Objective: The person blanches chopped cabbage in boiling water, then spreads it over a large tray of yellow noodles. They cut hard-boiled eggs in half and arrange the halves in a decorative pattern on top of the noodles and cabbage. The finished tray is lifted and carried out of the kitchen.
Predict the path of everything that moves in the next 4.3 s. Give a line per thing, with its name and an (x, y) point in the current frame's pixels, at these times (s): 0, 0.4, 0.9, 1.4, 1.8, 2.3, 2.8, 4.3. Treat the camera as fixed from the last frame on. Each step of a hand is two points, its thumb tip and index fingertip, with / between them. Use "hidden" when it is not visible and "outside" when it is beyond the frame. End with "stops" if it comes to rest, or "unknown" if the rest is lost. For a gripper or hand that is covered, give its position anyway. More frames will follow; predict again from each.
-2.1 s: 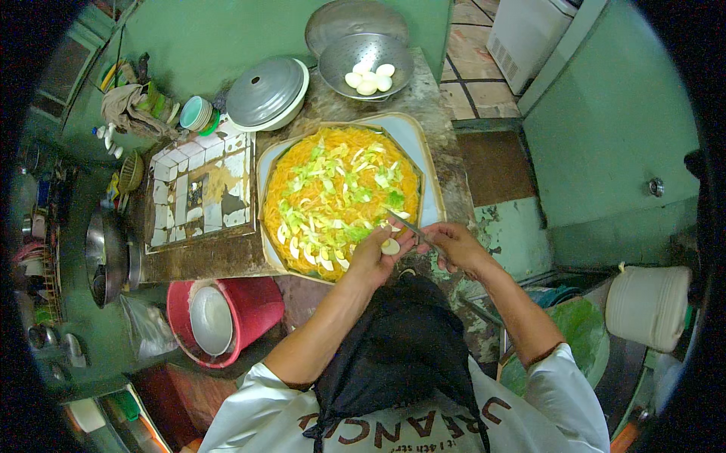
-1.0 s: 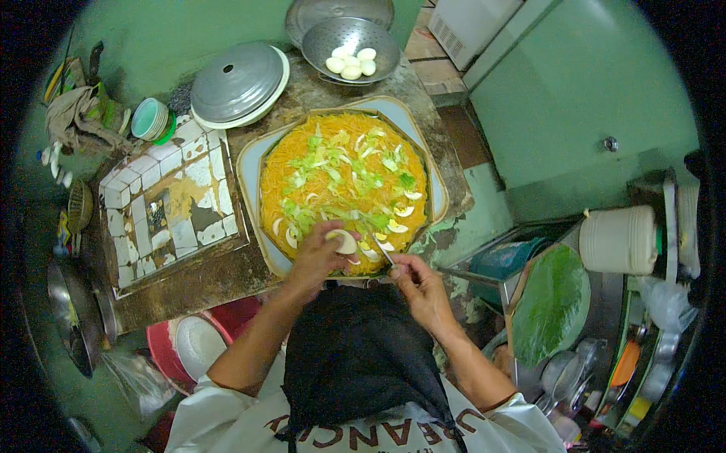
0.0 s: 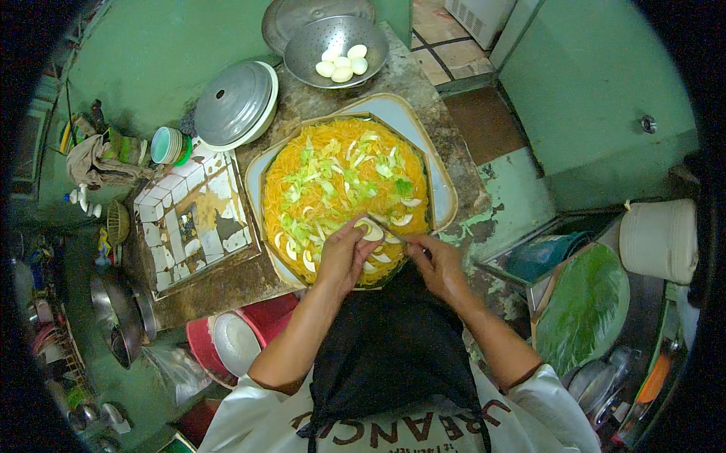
small kitchen knife: (395, 234) (388, 261) (375, 266) (360, 257) (347, 262) (327, 272) (302, 277) (359, 237)
peeled hard-boiled egg: (369, 230) (365, 239) (354, 243) (341, 242) (327, 247) (312, 245) (297, 242) (339, 213)
left hand: (363, 227)/(371, 215) (358, 239)/(361, 224) (350, 243)/(354, 229) (338, 243)/(345, 230) (321, 248)/(330, 235) (309, 244)/(317, 236) (293, 237)/(301, 233) (331, 212)/(339, 206)
right hand: (412, 250)/(409, 240) (402, 275)/(398, 261) (389, 282)/(385, 270) (371, 280)/(370, 274) (357, 287)/(358, 276) (331, 290)/(334, 278) (305, 289)/(308, 278) (365, 255)/(364, 248)

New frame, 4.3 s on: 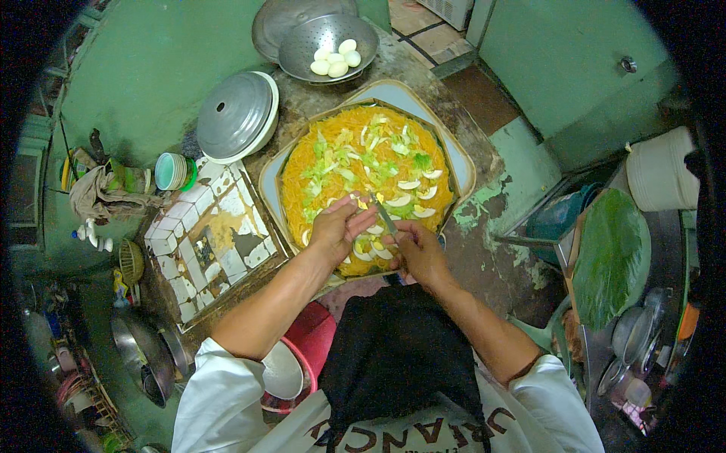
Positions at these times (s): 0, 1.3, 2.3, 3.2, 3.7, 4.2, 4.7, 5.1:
small kitchen knife: (387, 221) (466, 232) (329, 109) (496, 159) (381, 178) (339, 226) (333, 238) (396, 266)
round tray of yellow noodles: (365, 188) (365, 187) (346, 193) stops
peeled hard-boiled egg: (338, 69) (338, 69) (338, 69) (337, 70) (346, 150) (306, 210) (322, 234) (365, 251)
left hand: (354, 201)/(361, 195) (288, 133)/(292, 143) (349, 256)/(353, 247) (346, 79)/(335, 64) (353, 156)/(341, 124) (307, 218)/(301, 188) (317, 236)/(316, 211) (362, 246)/(364, 230)
right hand: (397, 236)/(393, 231) (453, 244)/(448, 231) (347, 106)/(338, 94) (503, 176)/(495, 174) (395, 204)/(393, 197) (347, 247)/(351, 241) (349, 261)/(354, 252) (416, 283)/(409, 268)

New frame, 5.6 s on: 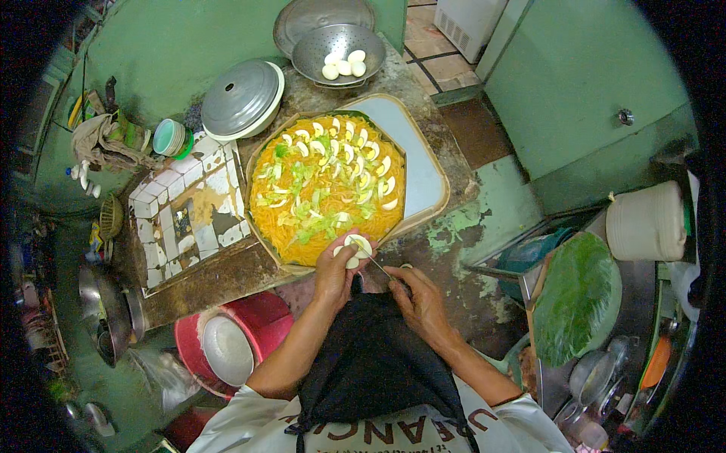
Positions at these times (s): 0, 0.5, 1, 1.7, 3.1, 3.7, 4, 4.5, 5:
small kitchen knife: (380, 268) (379, 240) (377, 264) (358, 269) (316, 264) (299, 272) (291, 262) (275, 252) (348, 250)
peeled hard-boiled egg: (354, 250) (357, 238) (350, 251) (333, 254) (290, 248) (278, 246) (268, 243) (254, 235) (322, 239)
left hand: (354, 245)/(357, 232) (353, 233)/(358, 224) (346, 245)/(351, 234) (331, 248)/(335, 239) (295, 244)/(299, 234) (278, 242)/(284, 233) (275, 239)/(280, 229) (262, 233)/(267, 223) (322, 234)/(330, 221)
right hand: (395, 285)/(392, 272) (398, 255)/(394, 243) (389, 276)/(385, 263) (369, 282)/(367, 271) (320, 279)/(318, 269) (299, 287)/(302, 273) (291, 276)/(292, 267) (273, 272)/(275, 263) (352, 265)/(352, 254)

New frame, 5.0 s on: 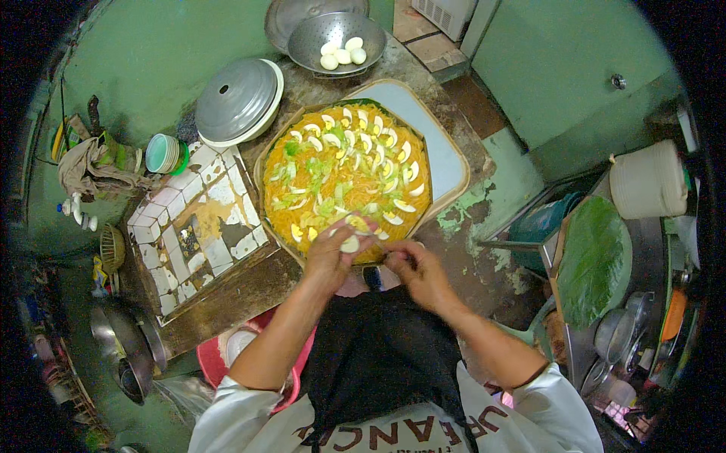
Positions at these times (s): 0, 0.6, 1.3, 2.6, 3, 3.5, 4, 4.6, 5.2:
small kitchen knife: (381, 243) (384, 227) (366, 253) (444, 178) (430, 134) (336, 81) (364, 259) (360, 291) (328, 270)
peeled hard-boiled egg: (353, 236) (356, 231) (339, 240) (256, 212) (267, 244) (353, 314) (306, 271) (334, 266) (304, 254)
left hand: (351, 231)/(357, 216) (358, 221)/(359, 211) (341, 226)/(347, 218) (250, 170)/(259, 189) (259, 215)/(273, 229) (348, 308)/(343, 291) (302, 271)/(301, 255) (331, 267)/(335, 252) (305, 251)/(310, 241)
right hand: (388, 258)/(384, 247) (402, 243)/(394, 238) (378, 267)/(373, 255) (442, 206)/(434, 198) (434, 154)/(431, 152) (350, 94)/(347, 83) (389, 277)/(381, 263) (376, 310)/(370, 294) (335, 285)/(329, 273)

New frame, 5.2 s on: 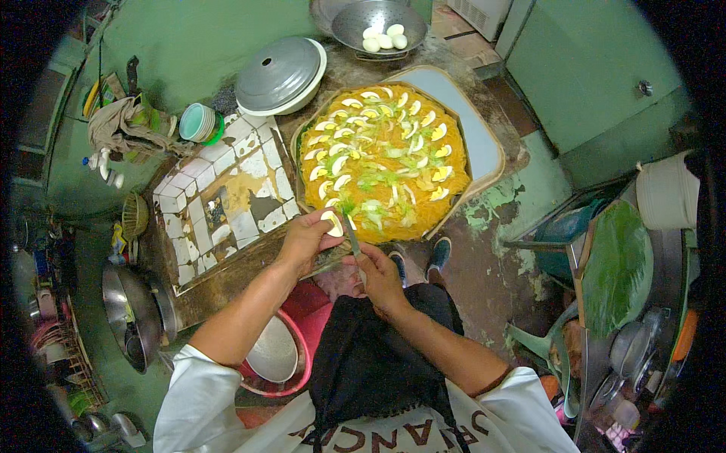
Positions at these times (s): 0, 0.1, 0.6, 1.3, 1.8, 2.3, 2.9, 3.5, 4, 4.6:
small kitchen knife: (353, 242) (351, 240) (376, 243) (399, 236) (416, 227) (435, 225) (438, 195) (428, 211) (413, 221) (433, 193)
peeled hard-boiled egg: (331, 224) (331, 224) (354, 226) (377, 223) (394, 219) (414, 211) (414, 182) (403, 196) (392, 199) (375, 181)
left hand: (333, 221)/(338, 212) (331, 221)/(336, 213) (353, 224)/(357, 216) (375, 224)/(377, 213) (391, 217)/(395, 209) (410, 213)/(412, 205) (411, 181)/(414, 175) (398, 197)/(403, 190) (385, 199)/(392, 194) (379, 187)/(370, 175)
right hand: (358, 257)/(353, 246) (360, 263)/(354, 252) (380, 263)/(376, 250) (409, 256)/(404, 245) (429, 245)/(422, 240) (450, 240)/(445, 231) (455, 207)/(449, 199) (442, 224)/(436, 210) (424, 238)/(418, 225) (446, 208)/(435, 204)

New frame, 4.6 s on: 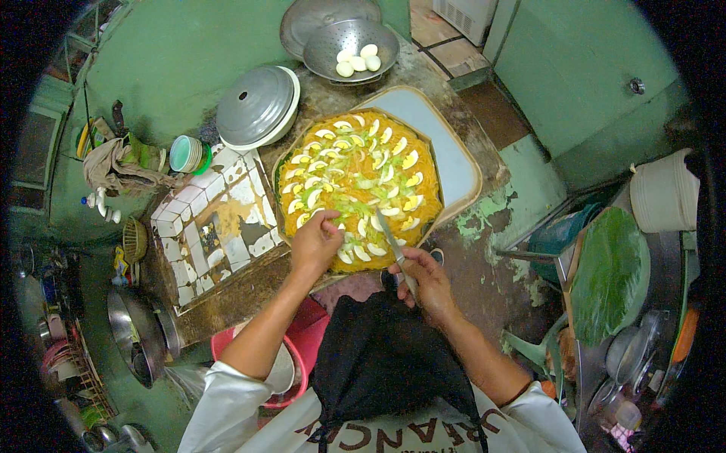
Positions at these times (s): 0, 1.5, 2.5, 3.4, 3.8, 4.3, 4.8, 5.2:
small kitchen knife: (394, 243) (494, 180) (330, 224) (428, 232) (460, 205) (460, 128) (406, 194) (384, 266)
peeled hard-boiled egg: (357, 63) (356, 61) (294, 201) (264, 223) (272, 167) (273, 231) (312, 255) (358, 247)
left hand: (342, 232)/(335, 219) (375, 72)/(358, 60) (306, 205)/(310, 175) (263, 219)/(271, 204) (274, 163)/(274, 153) (270, 228)/(269, 215) (312, 254)/(313, 235) (360, 244)/(365, 228)
right hand: (405, 262)/(397, 254) (502, 197)/(498, 195) (331, 248)/(335, 240) (410, 251)/(410, 240) (457, 224)/(460, 213) (450, 145)/(448, 142) (423, 207)/(419, 189) (402, 286)/(398, 271)

